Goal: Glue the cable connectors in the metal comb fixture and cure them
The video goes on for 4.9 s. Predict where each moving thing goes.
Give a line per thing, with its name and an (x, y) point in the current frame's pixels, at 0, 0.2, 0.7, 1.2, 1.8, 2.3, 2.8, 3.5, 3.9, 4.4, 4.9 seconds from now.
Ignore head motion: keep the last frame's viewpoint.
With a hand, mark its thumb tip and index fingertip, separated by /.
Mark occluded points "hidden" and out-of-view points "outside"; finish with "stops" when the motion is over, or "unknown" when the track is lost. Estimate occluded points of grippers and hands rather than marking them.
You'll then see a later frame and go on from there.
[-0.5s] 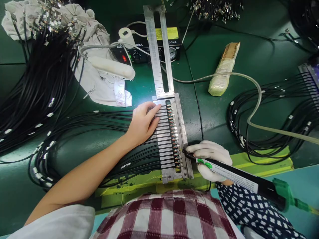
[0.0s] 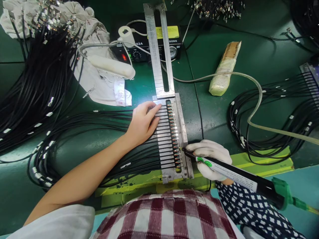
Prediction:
black glue dispenser syringe: (238, 177) (238, 177) (241, 185) (241, 185) (242, 185) (240, 183) (247, 194) (244, 194) (244, 194) (242, 191) (253, 204)
right hand: (196, 163)/(194, 158) (196, 162)/(194, 156) (197, 168)/(195, 164) (198, 168)/(195, 164) (199, 168)/(196, 164) (198, 167)/(195, 162) (203, 173)/(199, 170) (200, 173)/(197, 170) (200, 173)/(197, 170) (199, 172)/(196, 167) (205, 178)/(201, 174)

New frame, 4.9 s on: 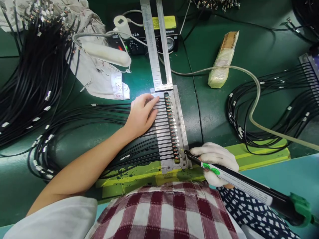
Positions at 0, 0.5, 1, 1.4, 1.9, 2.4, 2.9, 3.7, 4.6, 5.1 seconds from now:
black glue dispenser syringe: (248, 186) (240, 183) (242, 185) (241, 186) (241, 185) (239, 182) (244, 194) (242, 192) (242, 190) (240, 190)
right hand: (203, 165)/(199, 161) (197, 166)/(195, 161) (199, 167)/(196, 163) (199, 168)/(196, 163) (199, 166)/(196, 163) (197, 165)/(195, 161) (201, 172)/(197, 167) (200, 172)/(196, 168) stops

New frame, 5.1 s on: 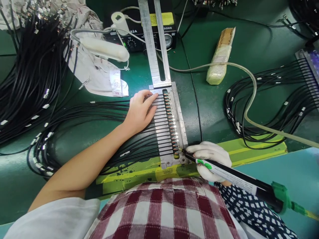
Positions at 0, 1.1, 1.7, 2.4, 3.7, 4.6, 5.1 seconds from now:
black glue dispenser syringe: (238, 180) (241, 189) (242, 190) (241, 187) (242, 190) (240, 189) (315, 113)
left hand: (155, 106)/(159, 96) (155, 107)/(159, 95) (155, 107)/(159, 95) (155, 107)/(159, 96) (155, 106)/(159, 95) (155, 107)/(159, 95) (172, 102)/(174, 94)
right hand: (197, 164)/(194, 159) (199, 170)/(196, 165) (201, 170)/(197, 167) (198, 168)/(196, 165) (200, 171)/(197, 168) (199, 173)/(198, 170) outside/(300, 96)

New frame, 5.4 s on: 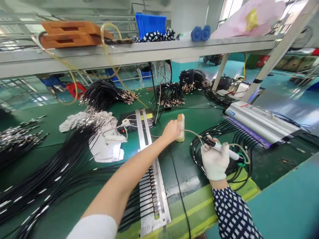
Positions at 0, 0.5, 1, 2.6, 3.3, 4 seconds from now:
black glue dispenser syringe: (223, 150) (223, 148) (200, 153) hidden hidden hidden
taped cardboard sleeve: (180, 127) (180, 106) (158, 163) (163, 120) stops
metal comb fixture with hinged lid: (153, 191) (153, 191) (153, 191) (153, 191) (156, 185) (159, 180)
left hand: (180, 129)/(178, 127) (181, 123)/(177, 114) (140, 172)/(144, 161) (152, 136)/(152, 130) (132, 159)/(132, 150) (119, 190)/(125, 188)
right hand: (227, 143)/(216, 142) (234, 145)/(224, 144) (196, 147)/(189, 149) (185, 141)/(182, 138) unknown

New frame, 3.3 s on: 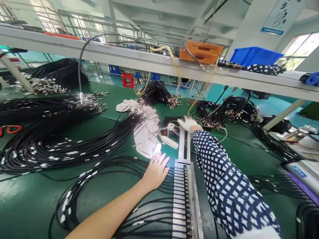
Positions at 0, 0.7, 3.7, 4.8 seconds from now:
metal comb fixture with hinged lid: (190, 213) (187, 209) (242, 150) (242, 150)
silver UV curing lamp: (308, 176) (308, 176) hidden (261, 144)
left hand: (169, 168)/(170, 158) (166, 203)/(169, 202) (195, 173)/(193, 171) (194, 171)/(193, 171)

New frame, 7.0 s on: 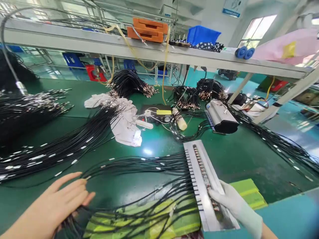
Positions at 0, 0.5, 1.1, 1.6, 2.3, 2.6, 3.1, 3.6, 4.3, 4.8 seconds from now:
metal comb fixture with hinged lid: (208, 184) (170, 176) (168, 172) (166, 170) (167, 175) stops
bunch of black cables: (125, 196) (97, 192) (100, 192) (105, 185) (105, 185) (106, 186) (106, 182) (103, 186) (99, 186) (95, 185)
left hand: (86, 198)/(89, 200) (41, 201)/(61, 194) (37, 200)/(56, 196) (44, 202)/(66, 191) (125, 167)/(133, 149) (130, 162)/(129, 160) (147, 145)/(136, 153) (140, 155)/(128, 161) (133, 161)/(135, 157) (136, 199)/(129, 196)
right hand: (206, 187)/(202, 178) (170, 192)/(183, 186) (171, 193)/(181, 187) (160, 101)/(163, 100) (175, 146)/(173, 145) (174, 148)/(172, 147) (173, 150)/(170, 142) stops

